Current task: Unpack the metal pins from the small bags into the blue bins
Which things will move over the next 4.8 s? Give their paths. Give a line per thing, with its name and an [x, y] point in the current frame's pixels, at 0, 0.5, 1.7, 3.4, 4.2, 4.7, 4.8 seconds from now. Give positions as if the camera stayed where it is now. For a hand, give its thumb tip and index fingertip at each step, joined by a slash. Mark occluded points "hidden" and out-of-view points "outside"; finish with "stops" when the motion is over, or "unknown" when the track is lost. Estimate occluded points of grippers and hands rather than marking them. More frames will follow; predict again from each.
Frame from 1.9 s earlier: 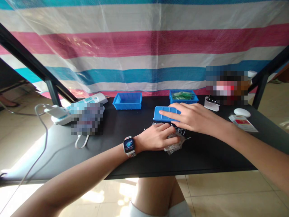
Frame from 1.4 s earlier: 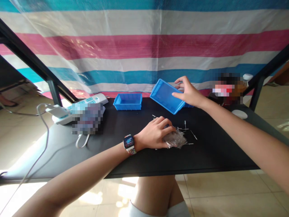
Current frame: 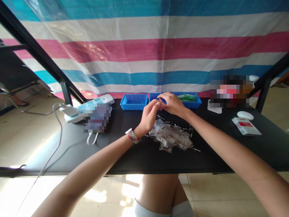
blue plastic bin: [188, 101] [188, 101] [187, 101] [219, 125] [187, 118] [188, 109] [188, 109]
pile of clear bags and metal pins: [171, 136] [171, 136] [171, 136] [180, 136] [167, 123] [183, 142] [183, 142]
pile of small green bags: [187, 98] [187, 98] [186, 99] [220, 124] [180, 127] [177, 130] [178, 130]
left hand: [159, 102]/[165, 108] [146, 109]/[149, 99] [151, 107]/[154, 101] [176, 141]/[180, 132] [169, 118]/[165, 117] [176, 131]/[180, 121] [176, 131]/[181, 121]
right hand: [160, 102]/[157, 100] [162, 106]/[155, 105] [184, 96]/[181, 96] [229, 123]/[224, 122] [194, 117]/[189, 106] [192, 120]/[184, 106] [192, 120]/[184, 107]

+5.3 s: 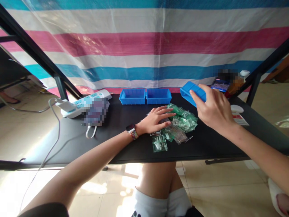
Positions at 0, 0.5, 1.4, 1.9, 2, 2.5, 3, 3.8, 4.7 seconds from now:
blue plastic bin: [193, 94] [185, 95] stops
pile of clear bags and metal pins: [177, 134] [177, 134] [166, 126] [166, 126] [166, 126] [166, 126] [166, 126] [171, 129] [152, 132]
pile of small green bags: [180, 122] [180, 121] [179, 120] [179, 120] [179, 120] [179, 120] [179, 120] [172, 121] [160, 121]
left hand: [171, 124]/[177, 116] [172, 124]/[177, 117] [153, 105]/[155, 99] [149, 102]/[148, 92] [150, 101]/[149, 96] [149, 99]/[150, 96] [149, 98]/[150, 95] [173, 143]/[176, 120] [146, 134]/[150, 114]
right hand: [195, 104]/[190, 92] [189, 87]/[185, 86] [189, 94]/[187, 89] [175, 100]/[172, 93] [171, 100]/[170, 93] [171, 100]/[168, 94] [171, 99]/[169, 93] [184, 120]/[175, 111] [187, 137]/[184, 118]

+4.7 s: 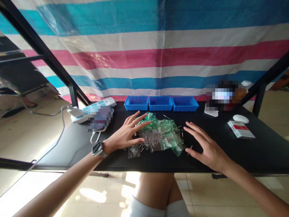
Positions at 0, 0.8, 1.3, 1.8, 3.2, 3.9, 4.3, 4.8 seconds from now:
pile of clear bags and metal pins: [153, 140] [151, 143] [145, 142] [149, 135] [155, 136] [156, 142] [156, 141] [167, 145]
pile of small green bags: [161, 129] [152, 122] [155, 123] [157, 123] [154, 124] stops
left hand: [146, 142]/[151, 122] [153, 111]/[156, 111] [122, 94]/[124, 95] [144, 128]/[147, 118] [153, 117]/[150, 115] [148, 125]/[146, 114] [142, 141]/[145, 118] [159, 144]/[151, 122]
right hand: [187, 147]/[184, 127] [161, 132]/[158, 115] [146, 152]/[141, 137] [153, 151]/[142, 149] [152, 117]/[156, 118] [161, 129]/[155, 117] [169, 137]/[172, 120] [159, 130]/[158, 117]

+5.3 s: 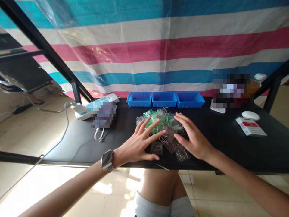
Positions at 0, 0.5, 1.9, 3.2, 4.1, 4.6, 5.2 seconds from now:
pile of clear bags and metal pins: [172, 142] [175, 145] [162, 139] [157, 141] [164, 133] [165, 134] [171, 134]
pile of small green bags: [157, 122] [158, 123] [159, 124] [154, 120] [150, 120] stops
left hand: [160, 162]/[166, 131] [165, 159]/[173, 139] [161, 143]/[165, 126] [153, 154]/[162, 127] [159, 145]/[163, 124] [159, 145]/[166, 127] [169, 136]/[168, 122]
right hand: [175, 134]/[173, 116] [152, 210]/[145, 187] [175, 156]/[171, 137] [164, 161]/[160, 133] [165, 112]/[163, 109] stops

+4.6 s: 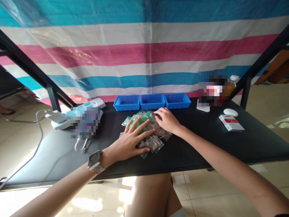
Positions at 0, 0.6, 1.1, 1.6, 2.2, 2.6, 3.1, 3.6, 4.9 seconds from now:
pile of clear bags and metal pins: [155, 137] [161, 137] [160, 136] [161, 135] [162, 139] stops
pile of small green bags: [141, 123] [140, 123] [142, 126] [142, 127] [145, 131] stops
small clear pin bag: hidden hidden hidden hidden hidden hidden hidden [155, 121] [144, 115]
left hand: [149, 150]/[155, 130] [158, 140]/[157, 125] [144, 139]/[149, 123] [150, 140]/[150, 123] [148, 118]/[153, 115] [145, 110]/[144, 108] [142, 114]/[148, 106] [129, 98]/[127, 92] [148, 118]/[147, 107]
right hand: [157, 116]/[153, 114] [155, 115]/[151, 114] [170, 149]/[165, 147] [168, 145]/[166, 149] [150, 108]/[150, 111] [151, 120]/[144, 108] [152, 110]/[153, 113] [151, 125]/[151, 122] [152, 120]/[145, 117]

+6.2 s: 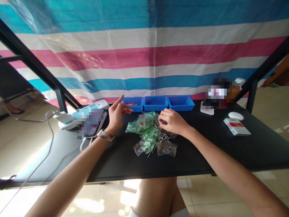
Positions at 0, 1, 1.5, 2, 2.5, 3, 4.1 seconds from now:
small clear pin bag: [160, 123] [150, 118] [151, 116] [127, 100] hidden hidden hidden
small clear pin bag: hidden hidden hidden hidden [161, 124] [155, 120] [149, 117]
left hand: [125, 101]/[124, 96] [149, 117]/[146, 123] [148, 122]/[153, 118] [125, 100]/[122, 97] [128, 103]/[123, 95] [154, 129]/[158, 122] [146, 121]/[154, 118]
right hand: [161, 120]/[162, 124] [158, 120]/[149, 118] [155, 116]/[153, 117] [162, 124]/[162, 121] [162, 127]/[164, 123] [153, 122]/[153, 117] [154, 118]/[154, 119]

